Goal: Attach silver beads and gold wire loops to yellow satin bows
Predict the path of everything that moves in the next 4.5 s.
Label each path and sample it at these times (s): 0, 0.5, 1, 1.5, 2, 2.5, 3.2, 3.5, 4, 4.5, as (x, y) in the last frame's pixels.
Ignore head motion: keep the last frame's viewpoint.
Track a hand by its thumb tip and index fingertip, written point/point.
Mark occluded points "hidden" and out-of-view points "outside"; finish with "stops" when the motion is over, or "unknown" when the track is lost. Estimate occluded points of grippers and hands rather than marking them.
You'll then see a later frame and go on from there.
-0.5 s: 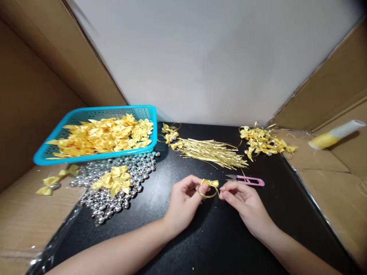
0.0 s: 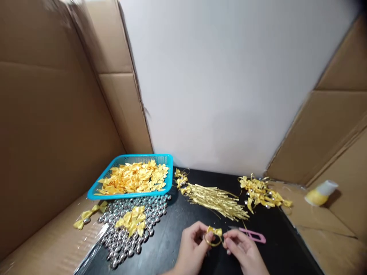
yellow satin bow with gold wire loop and silver bead: (214, 232) (212, 228) (219, 236) (218, 237) (220, 239) (225, 250) (224, 247) (225, 246) (224, 246) (225, 249)
left hand: (215, 232)/(213, 239) (213, 230)/(210, 234) (221, 239)/(216, 242) (220, 240)/(217, 244) (221, 241)/(218, 244) (224, 252)/(223, 256) (223, 250)/(221, 251) (223, 248)/(220, 251) (223, 247)/(220, 251) (225, 250)/(221, 254)
right hand: (227, 237)/(223, 238) (226, 237)/(221, 233) (227, 241)/(223, 237) (226, 242)/(224, 240) (231, 244)/(229, 242) (237, 254)/(235, 256) (236, 256)/(235, 257) (251, 248)/(250, 247) (248, 253)/(249, 253) (249, 247)/(251, 249)

